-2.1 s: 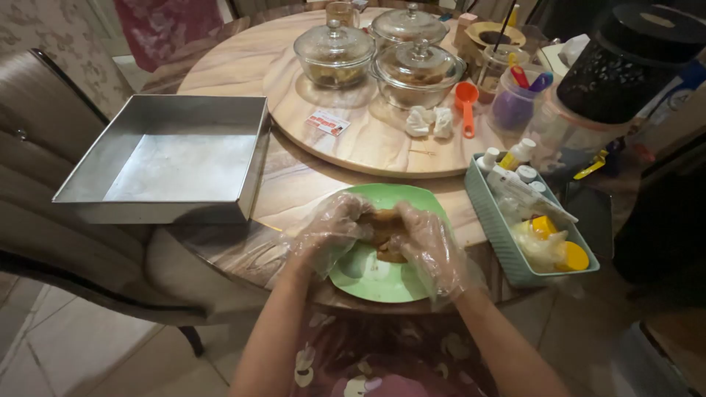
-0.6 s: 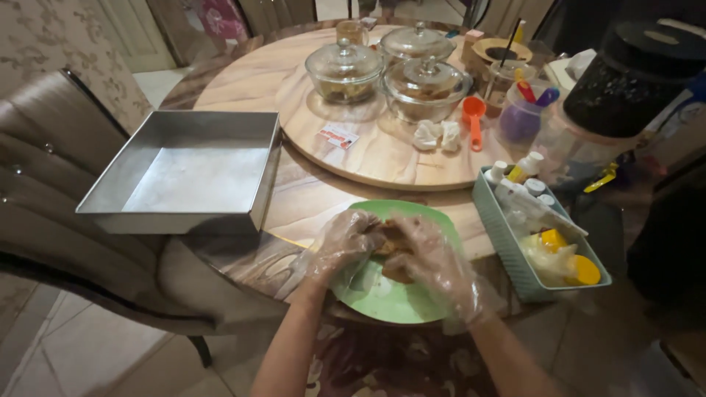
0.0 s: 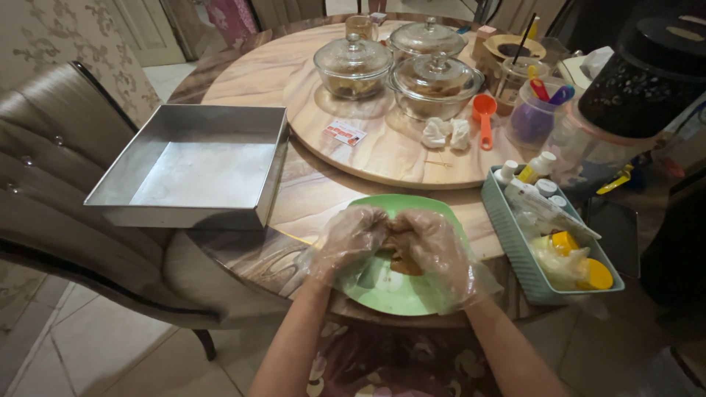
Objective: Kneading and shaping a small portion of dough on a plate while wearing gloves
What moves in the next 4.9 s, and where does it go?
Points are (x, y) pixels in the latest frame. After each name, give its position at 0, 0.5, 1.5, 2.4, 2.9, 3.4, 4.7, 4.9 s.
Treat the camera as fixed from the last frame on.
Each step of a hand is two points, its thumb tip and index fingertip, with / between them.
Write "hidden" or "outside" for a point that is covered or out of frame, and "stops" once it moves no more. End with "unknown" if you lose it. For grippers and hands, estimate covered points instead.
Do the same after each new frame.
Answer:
left hand: (385, 228)/(387, 230) (410, 243)/(411, 236) (399, 257)/(391, 243) (377, 239)/(375, 226) (401, 274)/(396, 225) (409, 265)/(397, 239) (370, 238)/(377, 238) (378, 241)/(376, 238)
right hand: (396, 257)/(384, 229) (389, 270)/(399, 223) (385, 229)/(389, 227) (410, 233)/(410, 238) (431, 277)/(424, 220) (413, 254)/(406, 221) (378, 239)/(384, 218) (390, 250)/(395, 234)

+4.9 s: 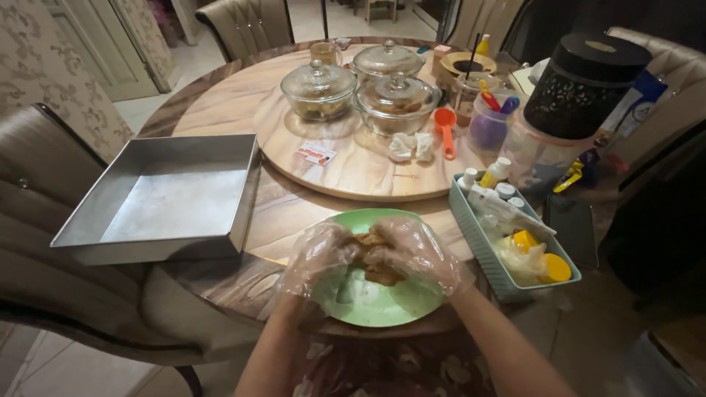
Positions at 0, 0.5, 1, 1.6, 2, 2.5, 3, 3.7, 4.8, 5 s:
left hand: (348, 255)/(347, 251) (359, 238)/(361, 241) (368, 248)/(369, 251) (364, 237)/(365, 240) (377, 240)/(378, 233) (347, 261)/(347, 242) (371, 276)/(355, 258) (377, 263)/(361, 250) (360, 250)/(352, 257) (351, 254)/(346, 252)
right hand: (360, 262)/(365, 245) (371, 250)/(372, 245) (365, 239)/(371, 238) (368, 238)/(369, 233) (384, 242)/(386, 235) (391, 259)/(394, 231) (369, 285)/(388, 269) (367, 259)/(369, 251) (352, 239)/(356, 232) (355, 234)/(357, 228)

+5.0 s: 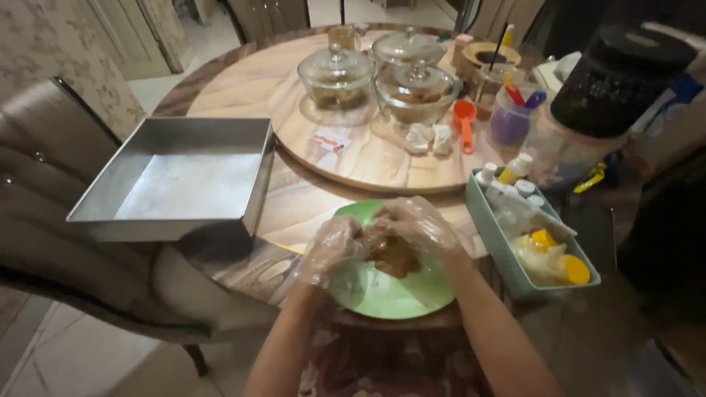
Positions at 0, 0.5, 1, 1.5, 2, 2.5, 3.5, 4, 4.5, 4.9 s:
left hand: (366, 245)/(360, 242) (376, 230)/(372, 229) (378, 222)/(379, 220) (371, 239)/(364, 233) (367, 251)/(361, 247) (371, 228)/(367, 224) (376, 229)/(369, 211) (380, 224)/(377, 216) (373, 269)/(362, 262) (378, 258)/(370, 247)
right hand: (372, 226)/(373, 220) (388, 234)/(392, 230) (377, 225)/(381, 225) (398, 229)/(400, 228) (394, 234)/(394, 226) (376, 226)/(374, 228) (386, 231)/(386, 225) (384, 222)/(382, 216) (391, 273)/(402, 228) (394, 265)/(404, 247)

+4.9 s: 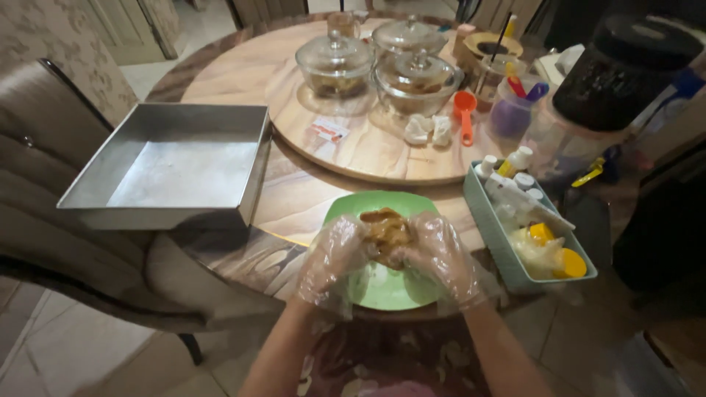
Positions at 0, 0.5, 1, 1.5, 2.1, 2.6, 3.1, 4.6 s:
left hand: (375, 251)/(367, 239) (375, 230)/(369, 221) (381, 240)/(379, 244) (380, 245)/(369, 241) (376, 243)/(374, 241) (378, 247)/(374, 248) (386, 235)/(383, 241) (371, 222)/(370, 227)
right hand: (391, 258)/(402, 240) (386, 241)/(390, 225) (391, 240)/(388, 229) (412, 252)/(407, 238) (400, 248)/(402, 249) (435, 236)/(416, 233) (381, 240)/(382, 222) (383, 214)/(384, 216)

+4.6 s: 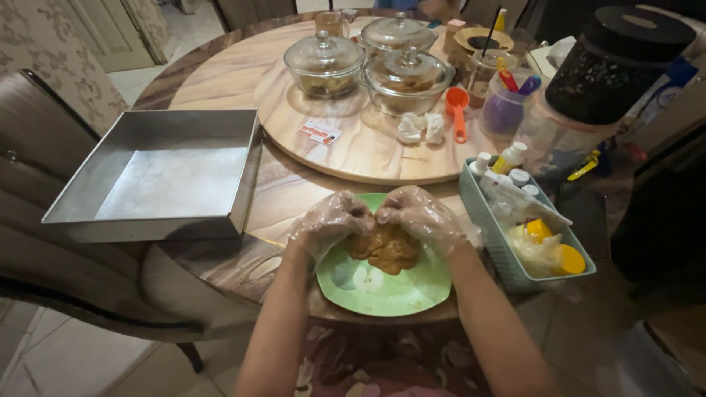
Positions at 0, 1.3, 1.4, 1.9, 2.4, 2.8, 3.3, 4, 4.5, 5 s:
left hand: (366, 225)/(365, 231) (377, 219)/(378, 220) (376, 219)/(377, 222) (379, 223)/(377, 222) (382, 228)/(373, 227) (384, 226)/(375, 225) (383, 226)/(373, 225) (379, 224)/(378, 220) (377, 214)/(376, 216) (365, 243)/(364, 230)
right hand: (377, 217)/(379, 219) (380, 224)/(383, 221) (380, 222)/(384, 220) (377, 226)/(380, 223) (373, 223)/(378, 220) (378, 221)/(381, 220) (379, 222)/(382, 220) (378, 223)/(377, 224) (386, 205)/(387, 216) (400, 230)/(397, 224)

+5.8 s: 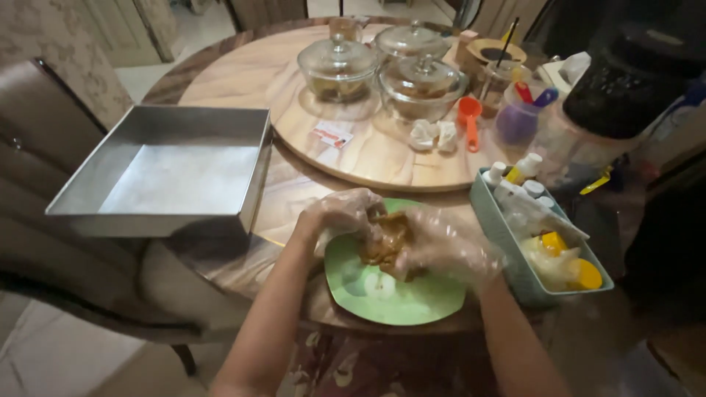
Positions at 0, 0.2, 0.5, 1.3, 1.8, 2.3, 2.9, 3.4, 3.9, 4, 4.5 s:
brown dough: (389, 243) (387, 247) (387, 248) (391, 253) (389, 254) (390, 257) (373, 252) (374, 252) (390, 254) stops
left hand: (376, 241)/(385, 221) (379, 240)/(383, 229) (381, 239)/(383, 224) (379, 228)/(375, 233) (372, 241)/(374, 229) (367, 249)/(374, 229) (362, 236)/(368, 224) (361, 249)/(367, 232) (374, 261)/(381, 234) (376, 259)/(382, 233) (382, 253)/(384, 241)
right hand: (390, 280)/(395, 233) (383, 283)/(388, 226) (378, 282)/(375, 242) (407, 287)/(410, 240) (416, 263)/(411, 239) (404, 257)/(405, 250) (367, 278)/(372, 232) (370, 262)/(373, 237) (384, 271)/(397, 252) (380, 266)/(394, 248) (381, 248)/(386, 244)

